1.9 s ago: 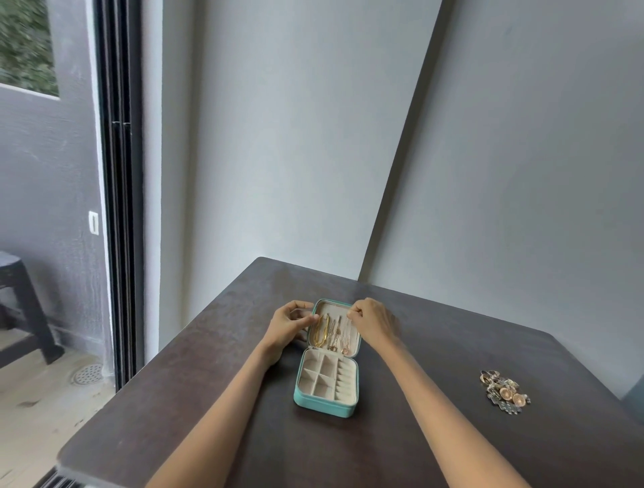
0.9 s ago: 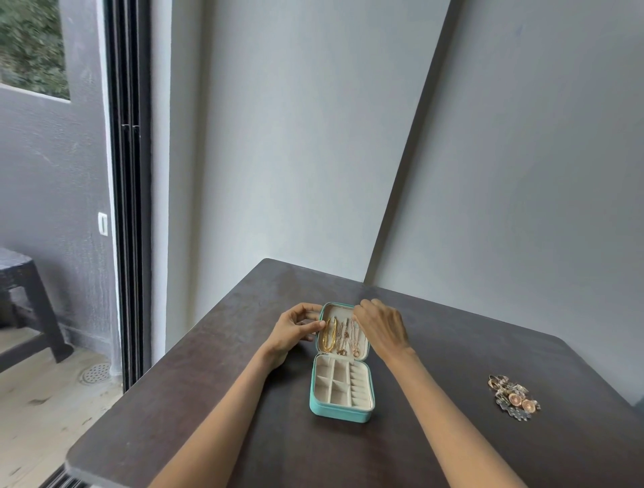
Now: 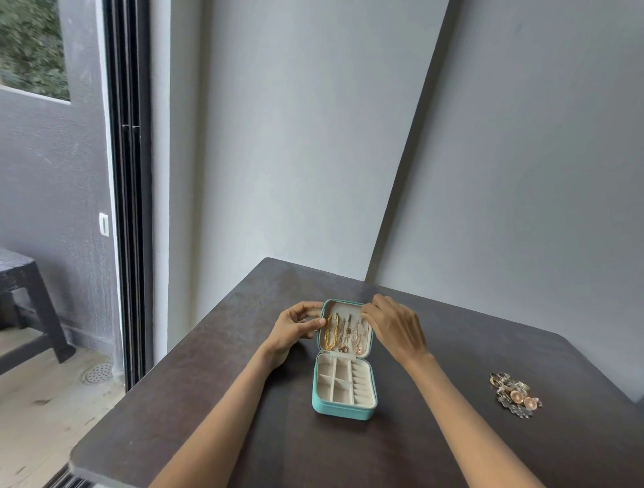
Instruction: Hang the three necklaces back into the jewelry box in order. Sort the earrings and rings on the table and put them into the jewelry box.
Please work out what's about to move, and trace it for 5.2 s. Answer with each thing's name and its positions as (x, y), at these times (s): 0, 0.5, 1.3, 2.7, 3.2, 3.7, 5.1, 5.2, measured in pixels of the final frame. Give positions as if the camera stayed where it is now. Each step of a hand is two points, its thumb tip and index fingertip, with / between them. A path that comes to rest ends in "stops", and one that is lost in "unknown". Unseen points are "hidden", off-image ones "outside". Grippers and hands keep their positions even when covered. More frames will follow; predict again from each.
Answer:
pink and gold round earring: (517, 396) (517, 396) (517, 396) (517, 396) hidden hidden (490, 376) (491, 377)
left hand: (328, 325)/(326, 311) (326, 324)/(326, 308) (325, 322)/(327, 309) (317, 303)/(321, 300) (481, 389)/(493, 389) (485, 383)/(497, 377) (484, 376)/(493, 371) (484, 376)/(494, 374)
right hand: (365, 321)/(370, 319) (371, 357)/(358, 343) (376, 353)/(361, 352) (381, 345)/(377, 337) (525, 396)/(511, 383) (518, 394)/(513, 389) (538, 401)/(537, 399) (536, 401)/(527, 400)

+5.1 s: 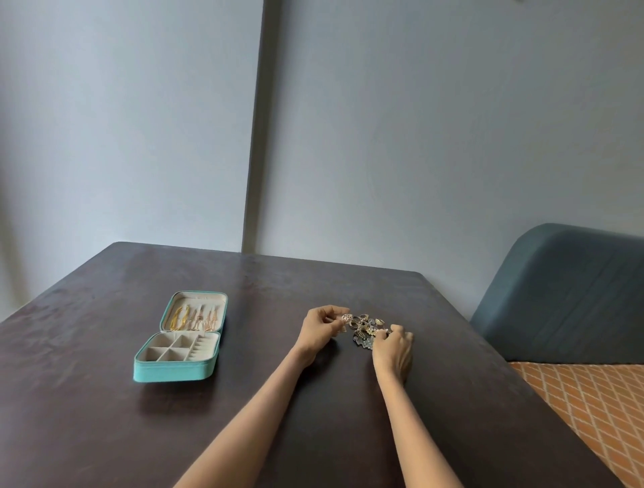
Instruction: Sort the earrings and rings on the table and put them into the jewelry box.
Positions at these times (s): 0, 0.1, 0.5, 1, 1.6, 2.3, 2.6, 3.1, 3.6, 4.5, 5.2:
pink and gold round earring: (345, 320) (345, 320) (344, 321) (335, 315) (204, 307) (168, 375) (172, 373) (174, 382) stops
pink and gold round earring: (383, 332) (380, 332) (389, 325) (354, 324) (238, 305) (186, 361) (187, 359) (174, 370) (175, 374) stops
left hand: (342, 321)/(349, 315) (342, 322)/(350, 317) (337, 325)/(346, 319) (336, 314)/(337, 307) (209, 303)/(217, 287) (174, 364)/(182, 351) (176, 358)/(181, 345) (150, 376)/(164, 353) (159, 382)/(164, 359) (188, 349)/(188, 338) (352, 339)/(356, 326)
right hand: (387, 332)/(388, 330) (386, 332)/(381, 333) (397, 328)/(396, 326) (358, 331)/(354, 306) (240, 312)/(243, 291) (192, 363)/(175, 350) (203, 360)/(176, 350) (186, 369)/(173, 358) (182, 371)/(175, 357) (197, 333)/(203, 329) (368, 346)/(366, 333)

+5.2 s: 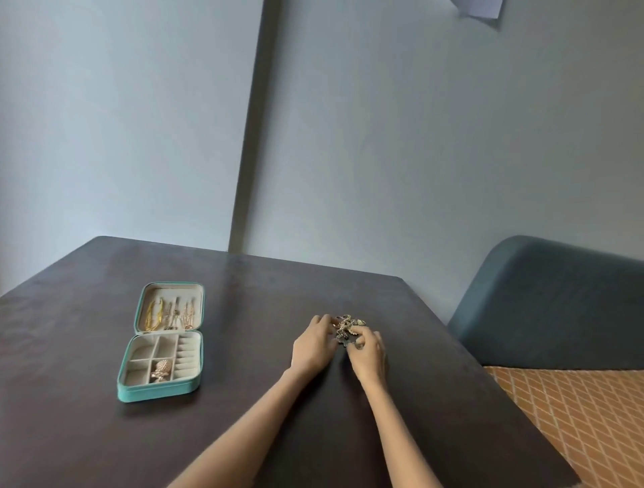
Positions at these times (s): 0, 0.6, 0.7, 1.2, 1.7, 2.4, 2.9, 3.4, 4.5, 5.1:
dark silver ornate earring: (342, 338) (341, 337) (341, 336) (340, 335) (337, 331) (332, 332) (332, 330) stops
left hand: (334, 337)/(338, 324) (335, 330)/(339, 318) (338, 330)/(339, 318) (340, 334)/(343, 329) (330, 327)/(335, 325) (329, 329)/(333, 322) (335, 324)/(337, 326) (322, 326)/(337, 317) stops
right hand: (349, 344)/(348, 332) (345, 339)/(341, 331) (351, 340)/(342, 330) (359, 336)/(357, 331) (348, 334)/(350, 325) (336, 336)/(340, 339) (331, 337)/(340, 336) (368, 340)/(366, 332) (336, 337)/(346, 332) (345, 338)/(344, 336)

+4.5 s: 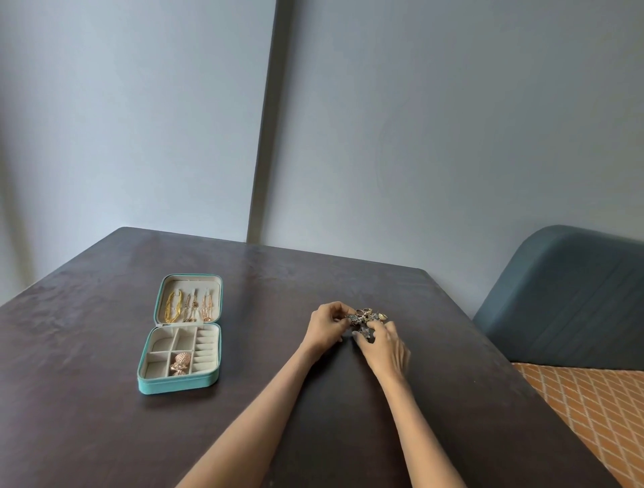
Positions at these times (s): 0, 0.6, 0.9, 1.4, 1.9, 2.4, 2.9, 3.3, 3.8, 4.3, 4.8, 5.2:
dark silver ornate earring: (353, 321) (353, 321) (358, 325) (353, 325) (335, 311) (161, 322) (162, 341) (161, 343) (162, 345) (160, 345) stops
dark silver ornate earring: (366, 332) (368, 336) (376, 326) (362, 327) (343, 307) (186, 311) (175, 326) (170, 337) (172, 335) (170, 336) (165, 339) (165, 339)
left hand: (344, 322)/(354, 318) (343, 323)/(352, 317) (358, 326)/(359, 324) (356, 323)/(360, 321) (331, 303)/(334, 303) (162, 316)/(164, 311) (166, 325)/(167, 320) (162, 324)/(167, 317) (164, 332)/(161, 326) (167, 332)/(161, 326) (185, 304)/(172, 306) (294, 298)/(301, 291)
right hand: (357, 332)/(368, 327) (367, 333)/(365, 332) (378, 326)/(381, 324) (364, 330)/(362, 317) (342, 308)/(342, 299) (195, 311)/(195, 306) (176, 319)/(180, 315) (172, 317)/(171, 323) (187, 319)/(186, 317) (184, 320)/(185, 317) (182, 325)/(185, 312) (305, 314)/(303, 308)

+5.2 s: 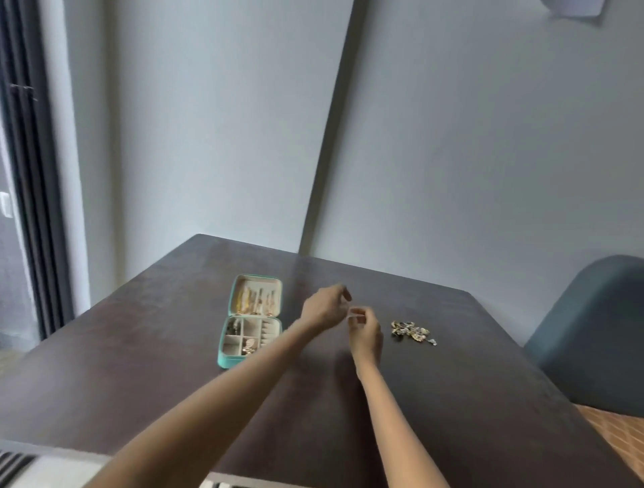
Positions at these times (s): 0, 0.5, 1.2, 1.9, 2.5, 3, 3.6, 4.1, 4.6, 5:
left hand: (342, 302)/(348, 297) (386, 328)/(389, 320) (400, 325)/(399, 320) (382, 327)/(393, 323) (381, 330)/(381, 327) (396, 319)/(400, 323) (399, 318)/(399, 317) (399, 323)/(400, 323) (399, 331)/(402, 328) (397, 328)/(401, 327)
right hand: (351, 318)/(349, 313) (402, 335)/(405, 326) (400, 328)/(398, 331) (390, 337)/(393, 329) (396, 337)/(390, 329) (393, 327)/(396, 324) (427, 343)/(424, 331) (412, 333)/(415, 339) (417, 328)/(415, 331) (415, 337)/(417, 329)

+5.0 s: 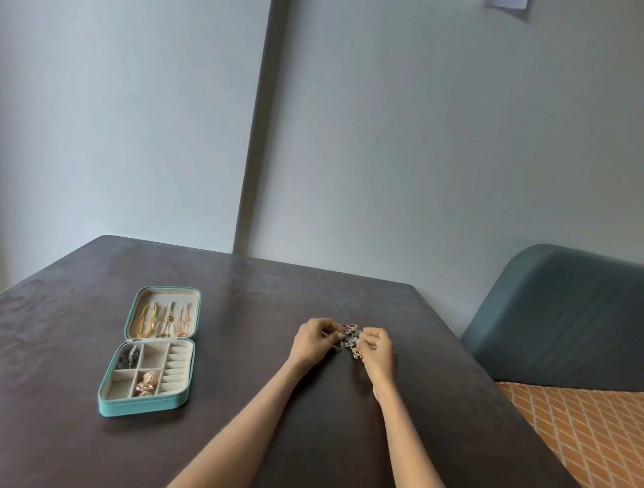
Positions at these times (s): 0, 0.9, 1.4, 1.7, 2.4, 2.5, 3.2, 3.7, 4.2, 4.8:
gold ornate earring: (338, 335) (337, 332) (292, 322) (223, 300) (153, 342) (154, 344) (155, 360) stops
gold ornate earring: (358, 350) (362, 340) (323, 329) (258, 310) (188, 320) (186, 319) (168, 339) (161, 356) stops
left hand: (340, 335)/(344, 334) (338, 329)/(340, 328) (296, 316)/(298, 314) (221, 299)/(227, 297) (155, 338)/(164, 335) (160, 342)/(164, 339) (146, 338)/(152, 335) (148, 338)/(149, 338) (173, 326)/(166, 334) (326, 360)/(337, 350)
right hand: (360, 343)/(362, 334) (368, 334)/(365, 335) (325, 332)/(321, 315) (254, 311)/(253, 290) (192, 336)/(200, 300) (191, 338)/(202, 301) (177, 346)/(192, 309) (157, 336)/(185, 317) (196, 324)/(192, 313) (362, 358)/(360, 347)

